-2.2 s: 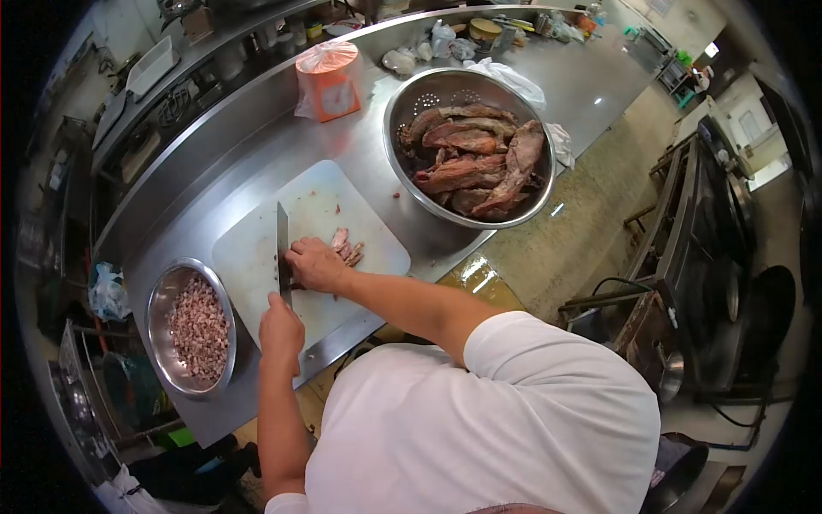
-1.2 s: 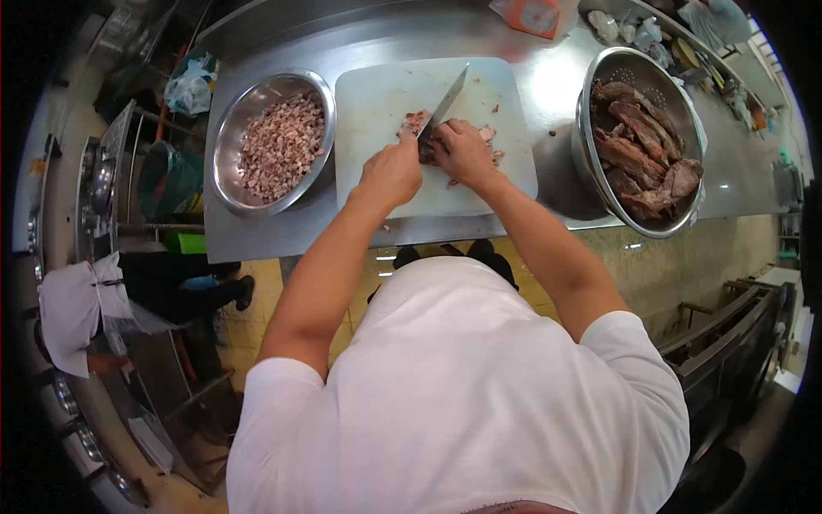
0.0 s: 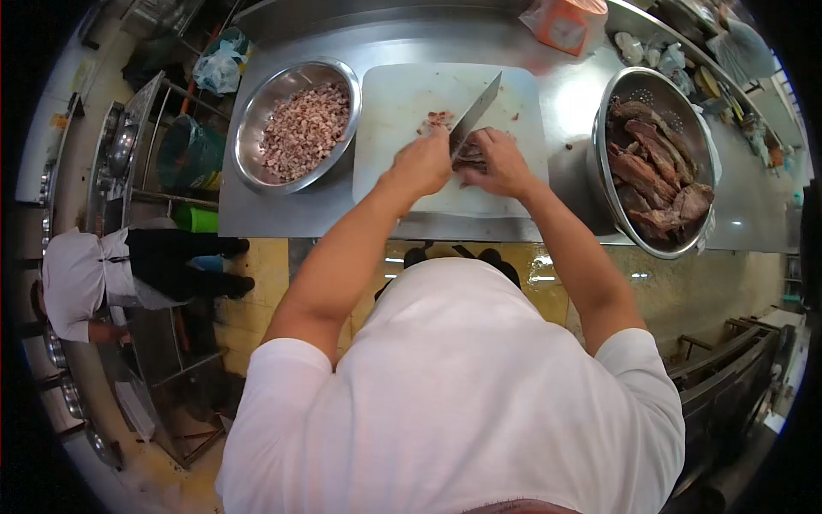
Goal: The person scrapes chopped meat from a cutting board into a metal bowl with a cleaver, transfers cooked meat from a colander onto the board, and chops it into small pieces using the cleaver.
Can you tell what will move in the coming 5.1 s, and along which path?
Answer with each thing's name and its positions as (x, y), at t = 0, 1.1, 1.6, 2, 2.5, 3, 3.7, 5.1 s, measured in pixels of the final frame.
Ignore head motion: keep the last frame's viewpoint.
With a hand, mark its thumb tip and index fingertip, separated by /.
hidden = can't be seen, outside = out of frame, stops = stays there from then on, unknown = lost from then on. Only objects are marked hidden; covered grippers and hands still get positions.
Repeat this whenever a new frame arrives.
steel cleaver with wooden handle: (474, 117) (484, 127) (487, 117) (491, 131) (501, 121) (497, 133) (506, 131) (515, 135)
left hand: (436, 163)/(434, 151) (438, 185)/(436, 175) (445, 161)/(442, 146) (448, 182)/(446, 171) (460, 168)/(454, 159) (453, 182)/(445, 175) (455, 181)/(455, 171) (462, 181)/(463, 168)
right hand: (469, 164)/(471, 143) (470, 173)/(477, 154) (482, 175)/(490, 141) (486, 173)/(484, 147) (484, 172)/(486, 152) (484, 172)/(485, 154) (489, 174)/(492, 154) (498, 174)/(501, 159)

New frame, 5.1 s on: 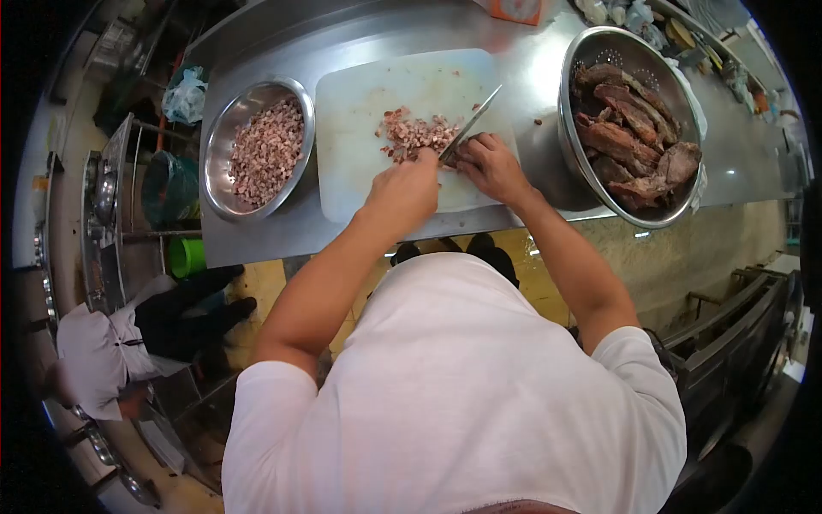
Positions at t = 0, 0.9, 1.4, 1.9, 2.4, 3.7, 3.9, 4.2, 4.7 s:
steel cleaver with wooden handle: (470, 123) (482, 123) (481, 140) (468, 132) (475, 133) (351, 126) (413, 132) (368, 160) (390, 171)
batch of chopped meat: (424, 136) (424, 137) (429, 142) (417, 134) (425, 140) (422, 143) (429, 148) (419, 149) (388, 132)
left hand: (421, 181)/(421, 167) (433, 173)/(432, 160) (432, 202)/(431, 189) (433, 172)/(422, 164) (425, 194)/(425, 183) (340, 176)/(334, 172) (384, 191)/(376, 188) (365, 202)/(362, 208) (392, 192)/(385, 198)
right hand: (462, 164)/(463, 149) (467, 167)/(471, 156) (475, 168)/(476, 159) (471, 173)/(473, 159) (469, 163)/(469, 155) (452, 134)/(473, 96) (427, 189)/(451, 113) (412, 176)/(422, 118) (377, 137)/(386, 110)

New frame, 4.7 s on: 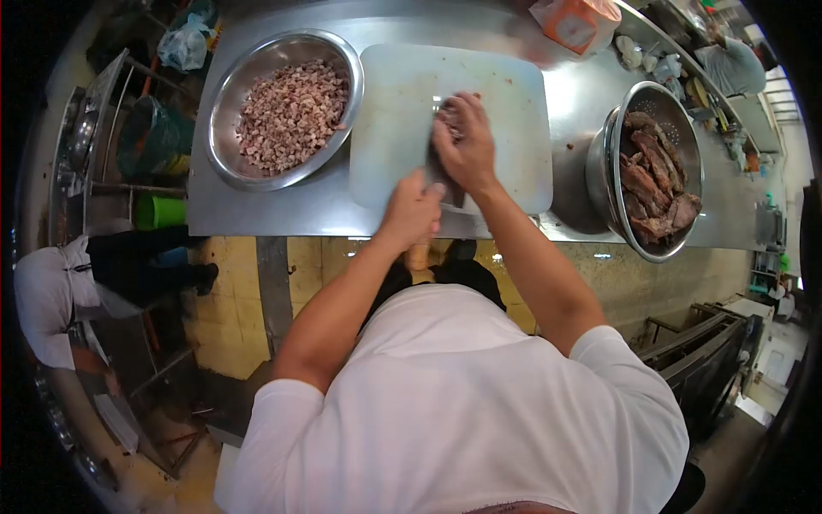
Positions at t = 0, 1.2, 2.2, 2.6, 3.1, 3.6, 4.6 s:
steel cleaver with wooden handle: (443, 164) (405, 123) (382, 112) (433, 135) (459, 118) (463, 143) (476, 142)
slab of cooked meat: (672, 217) (672, 222) (442, 101) (426, 104) (415, 96) stops
left hand: (442, 187)/(432, 191) (395, 163)/(389, 165) (367, 173)/(369, 173) (397, 185)/(386, 182) (427, 160)/(414, 156) (430, 193)/(413, 191) (441, 191)/(425, 188)
right hand: (437, 127)/(453, 102) (667, 202)/(695, 210) (449, 128)/(459, 85) (464, 151)/(474, 142) (494, 153)/(509, 121) (488, 153)/(485, 133) (487, 152)/(489, 133)

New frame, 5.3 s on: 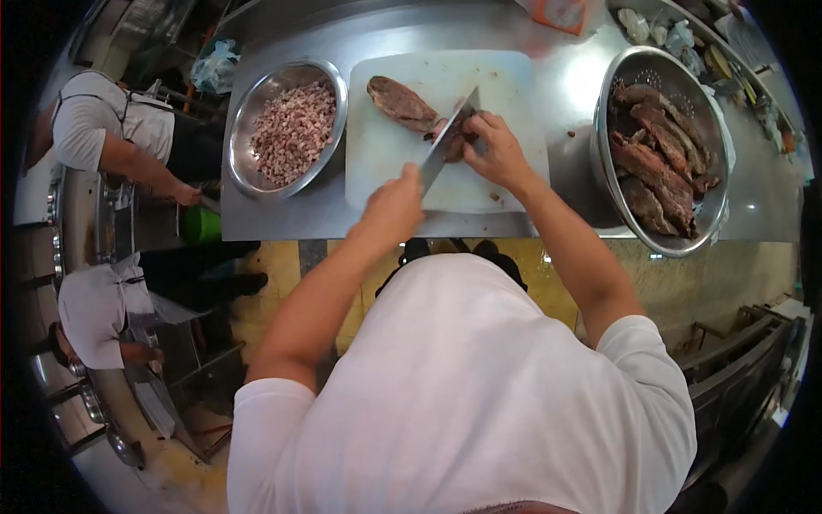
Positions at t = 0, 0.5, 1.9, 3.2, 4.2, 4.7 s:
steel cleaver with wooden handle: (447, 139) (451, 139) (466, 134) (497, 123) (454, 107) (398, 132)
cut portion of cooked meat: (457, 139) (486, 123) (477, 142) (488, 148) (490, 142) (484, 142)
left hand: (419, 192)/(409, 188) (427, 187)/(414, 185) (440, 183)/(430, 180) (449, 185)/(450, 173) (431, 158)/(421, 159) (387, 186)/(376, 196)
right hand: (468, 149)/(468, 135) (492, 141)/(493, 130) (494, 134)/(493, 119) (507, 147)/(505, 134) (512, 123)/(507, 118) (491, 124)/(484, 116)

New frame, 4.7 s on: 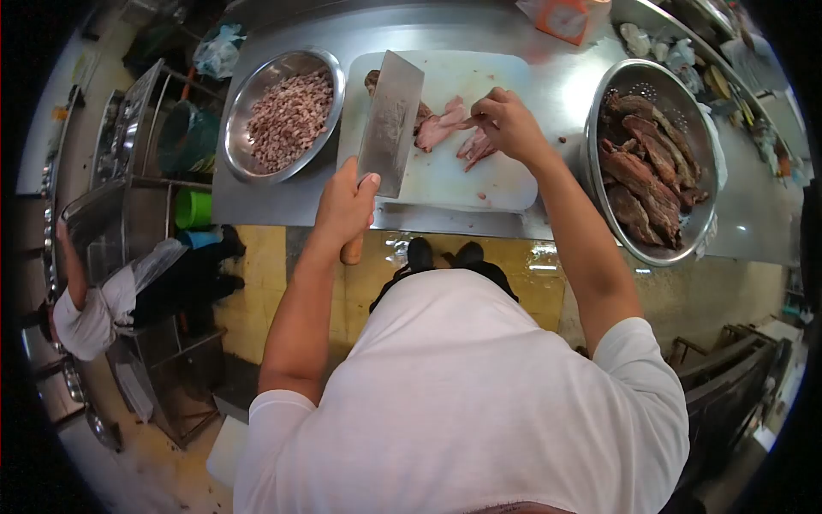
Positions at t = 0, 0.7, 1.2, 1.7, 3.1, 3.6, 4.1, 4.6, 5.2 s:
steel cleaver with wooden handle: (392, 125) (485, 163) (504, 155) (499, 169) (459, 140) (466, 128) (473, 126) (483, 126) (489, 132)
cut portion of cooked meat: (475, 141) (488, 172) (494, 171) (498, 167) (470, 156) (467, 156) (469, 150) (477, 157) (477, 156)
left hand: (377, 177)/(365, 186) (429, 213)/(429, 203) (437, 206)/(444, 190) (443, 216)/(441, 203) (412, 201)/(410, 188) (416, 185)/(418, 173) (421, 183)/(424, 168) (434, 180)/(434, 171) (435, 183)/(438, 172)
right hand: (483, 124)/(477, 116) (503, 179)/(502, 164) (506, 179)/(509, 167) (510, 177)/(511, 170) (465, 155)/(462, 132) (468, 155)/(466, 141) (467, 159)/(465, 144) (474, 167)/(472, 153) (474, 167)/(475, 158)

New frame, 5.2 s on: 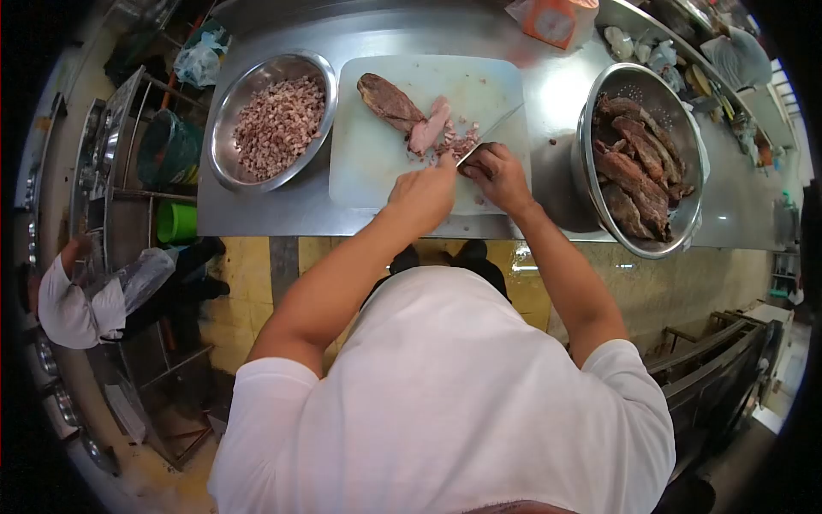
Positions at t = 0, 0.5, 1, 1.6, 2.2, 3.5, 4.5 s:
steel cleaver with wooden handle: (487, 135) (478, 138) (488, 148) (477, 162) (485, 147) (513, 150) (507, 164)
left hand: (434, 187)/(436, 176) (427, 192)/(432, 175) (428, 202)/(431, 186) (426, 207)/(431, 193) (436, 183)/(440, 168) (450, 198)/(452, 187) (445, 206)/(449, 193)
right hand: (470, 170)/(471, 161) (479, 174)/(478, 158) (479, 176)/(477, 163) (478, 176)/(478, 165) (487, 172)/(487, 163) (492, 179)/(491, 170) (498, 182)/(501, 175)

